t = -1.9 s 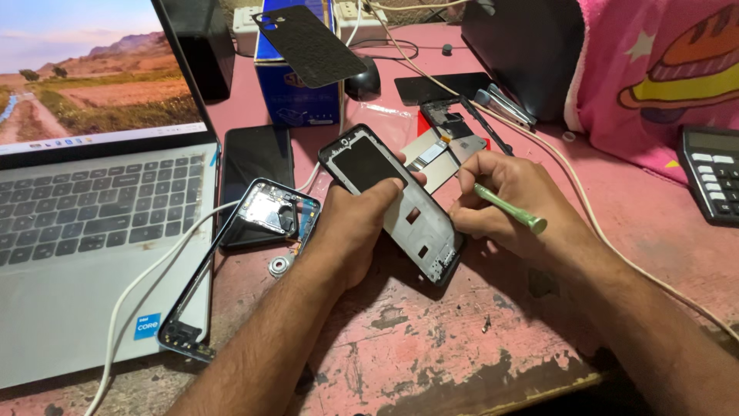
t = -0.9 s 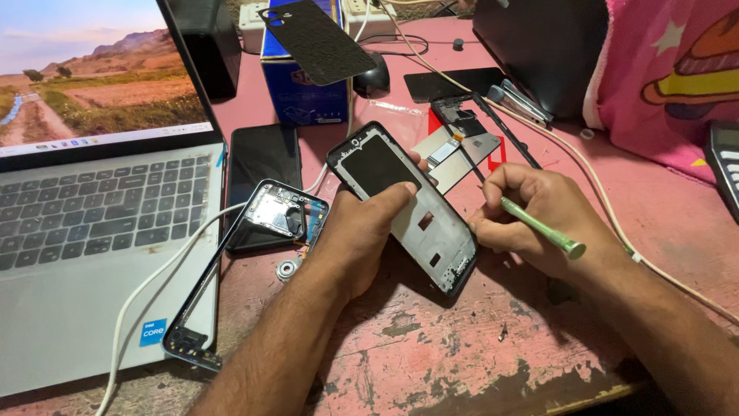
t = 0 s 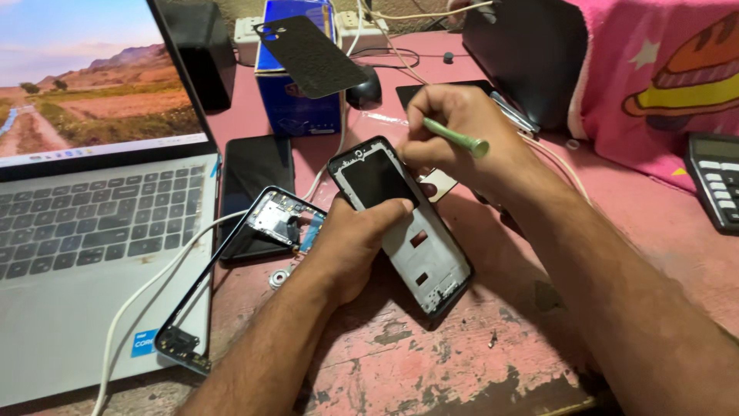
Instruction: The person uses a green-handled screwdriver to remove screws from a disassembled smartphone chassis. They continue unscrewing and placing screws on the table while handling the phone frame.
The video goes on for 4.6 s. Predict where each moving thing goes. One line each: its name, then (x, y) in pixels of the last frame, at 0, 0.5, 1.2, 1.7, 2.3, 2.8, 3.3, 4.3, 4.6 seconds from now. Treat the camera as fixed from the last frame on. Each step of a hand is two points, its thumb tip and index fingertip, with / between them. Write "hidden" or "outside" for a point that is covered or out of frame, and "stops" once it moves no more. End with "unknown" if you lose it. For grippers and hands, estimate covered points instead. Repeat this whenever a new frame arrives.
smartphone chassis with silver plate: (401, 226) (403, 226) (402, 225) (398, 218) (413, 227) (385, 305) (361, 349) stops
green-handled screwdriver: (442, 131) (449, 135) (432, 113) (518, 196) (524, 226) (514, 257) (486, 273) (504, 280) (507, 288)
left hand: (406, 207)/(420, 184) (409, 207)/(423, 179) (407, 206)/(420, 184) (403, 197)/(412, 163) (469, 298)/(436, 182) (404, 326)/(373, 255) (448, 373)/(367, 286) (450, 369)/(358, 286) (442, 366)/(354, 289)
right hand: (403, 155)/(415, 138) (402, 149)/(417, 134) (397, 145)/(408, 124) (464, 207)/(470, 201) (473, 231)/(488, 215) (457, 266)/(475, 254) (447, 290)/(470, 278) (444, 304)/(468, 287) (449, 312)/(467, 292)

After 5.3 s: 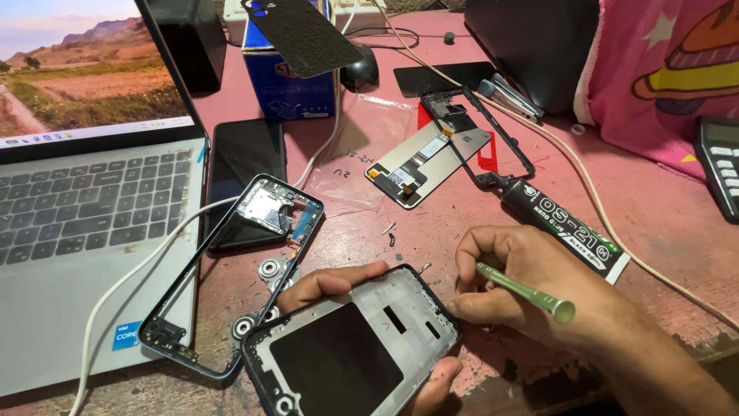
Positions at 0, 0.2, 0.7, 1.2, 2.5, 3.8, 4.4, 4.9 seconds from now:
smartphone chassis with silver plate: (354, 347) (350, 344) (353, 346) (352, 345) (337, 332) (347, 344) (348, 339) (388, 334)
green-handled screwdriver: (506, 282) (484, 260) (489, 264) (477, 250) (483, 264) (528, 290) (534, 245) (480, 262)
left hand: (446, 366)/(348, 286) (440, 353)/(343, 284) (446, 361)/(347, 287) (441, 355)/(343, 289) (423, 356)/(331, 266) (433, 366)/(348, 288) (450, 361)/(327, 299) (447, 342)/(395, 272)
right hand: (446, 307)/(469, 288) (428, 287)/(452, 268) (431, 286)/(456, 271) (418, 274)/(440, 257) (441, 275)/(438, 270) (472, 319)/(487, 326) (489, 238)/(472, 249) (435, 260)/(429, 263)

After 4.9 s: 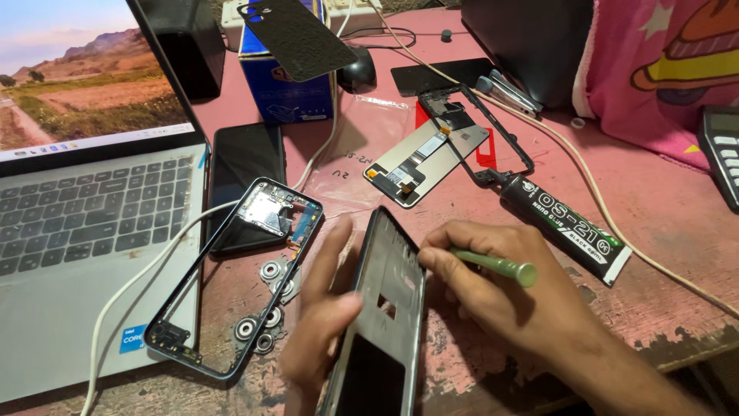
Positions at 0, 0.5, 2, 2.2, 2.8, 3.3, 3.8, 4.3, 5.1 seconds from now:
smartphone chassis with silver plate: (379, 333) (416, 326) (418, 336) (416, 334) (427, 337) (429, 341) (426, 340) (426, 336) (421, 335)
green-handled screwdriver: (476, 259) (454, 222) (453, 228) (450, 224) (428, 235) (484, 275) (529, 302) (540, 337) (614, 340)
left hand: (440, 339)/(383, 270) (415, 342)/(408, 332) (409, 350)/(406, 329) (412, 350)/(424, 314) (416, 349)/(420, 312) (421, 345)/(417, 322) (414, 337)/(412, 309) (407, 325)/(404, 300) (404, 323)/(404, 293)
right hand: (430, 258)/(425, 261) (416, 228)/(411, 239) (408, 236)/(413, 225) (403, 233)/(405, 220) (388, 250)/(401, 228) (443, 295)/(461, 267) (472, 319)/(494, 291) (487, 345)/(509, 313) (528, 340)/(563, 311)

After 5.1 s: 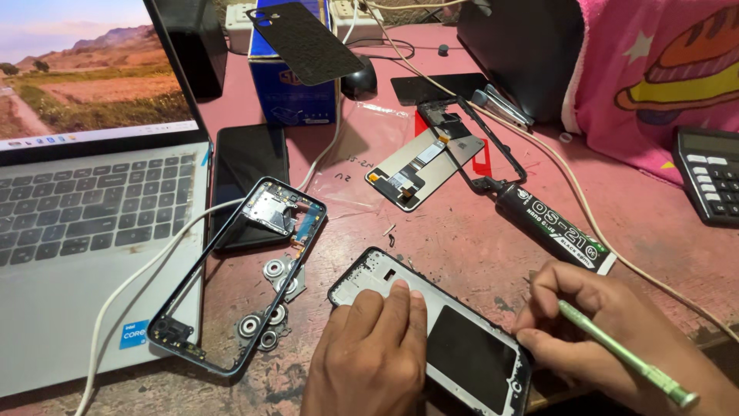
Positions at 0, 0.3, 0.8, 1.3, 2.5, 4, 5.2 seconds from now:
green-handled screwdriver: (600, 335) (565, 316) (489, 271) (511, 294) (499, 278) (418, 223) (415, 230)
right hand: (523, 336)/(554, 309) (513, 337)/(531, 303) (451, 304)/(465, 269) (460, 317)/(474, 286) (440, 304)/(460, 275) (381, 243)/(402, 223) (381, 249)/(397, 232)

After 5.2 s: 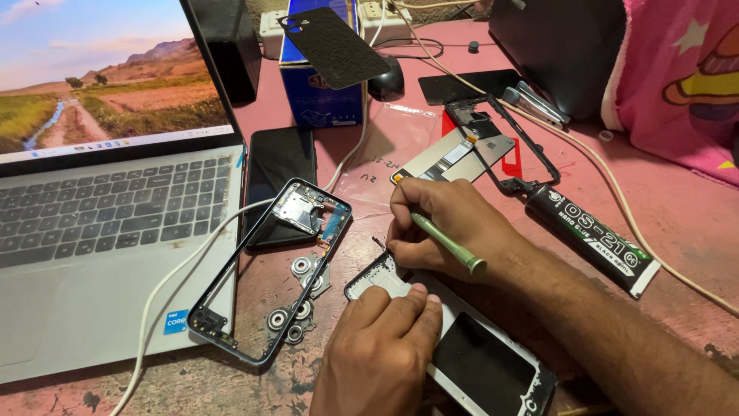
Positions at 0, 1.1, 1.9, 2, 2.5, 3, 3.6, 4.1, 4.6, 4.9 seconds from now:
green-handled screwdriver: (435, 231) (444, 246) (445, 255) (444, 270) (468, 217) (459, 242) (477, 206) (462, 279) (436, 240) (551, 336)
left hand: (428, 321)/(435, 295) (427, 323)/(434, 296) (425, 325)/(433, 300) (424, 334)/(431, 301) (428, 335)/(428, 302) (425, 324)/(430, 299) (425, 323)/(430, 298) (419, 318)/(423, 299) (424, 323)/(426, 311) (425, 323)/(431, 306)
right hand: (400, 250)/(416, 232) (404, 254)/(416, 235) (409, 257)/(411, 241) (411, 254)/(411, 243) (430, 181)/(436, 201) (410, 253)/(430, 228) (437, 206)/(443, 199) (429, 283)/(456, 266) (408, 260)/(433, 240) (490, 336)/(531, 311)

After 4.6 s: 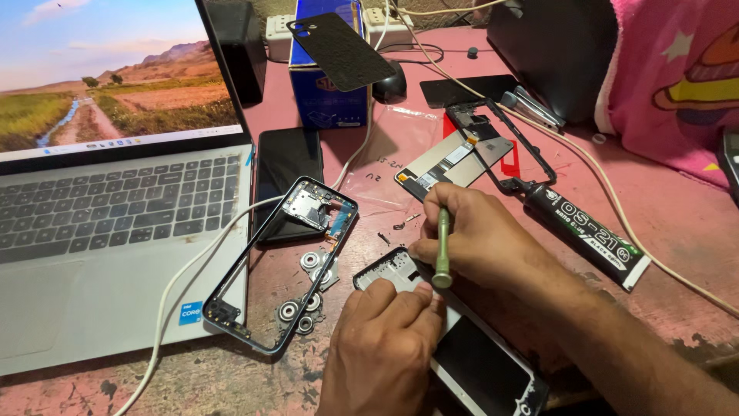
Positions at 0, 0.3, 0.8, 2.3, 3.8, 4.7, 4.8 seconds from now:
green-handled screwdriver: (443, 235) (554, 325) (618, 231) (618, 369) (641, 384) (639, 377) (622, 370)
left hand: (433, 312)/(435, 301) (435, 312)/(440, 296) (438, 311)/(442, 295) (448, 320)/(452, 290) (454, 311)/(457, 292) (450, 318)/(453, 294) (451, 320)/(449, 297)
right hand: (417, 253)/(441, 234) (495, 326)/(535, 302) (531, 209)/(515, 236) (551, 371)/(575, 345) (548, 369)/(589, 353) (559, 368)/(592, 352) (544, 358)/(582, 343)

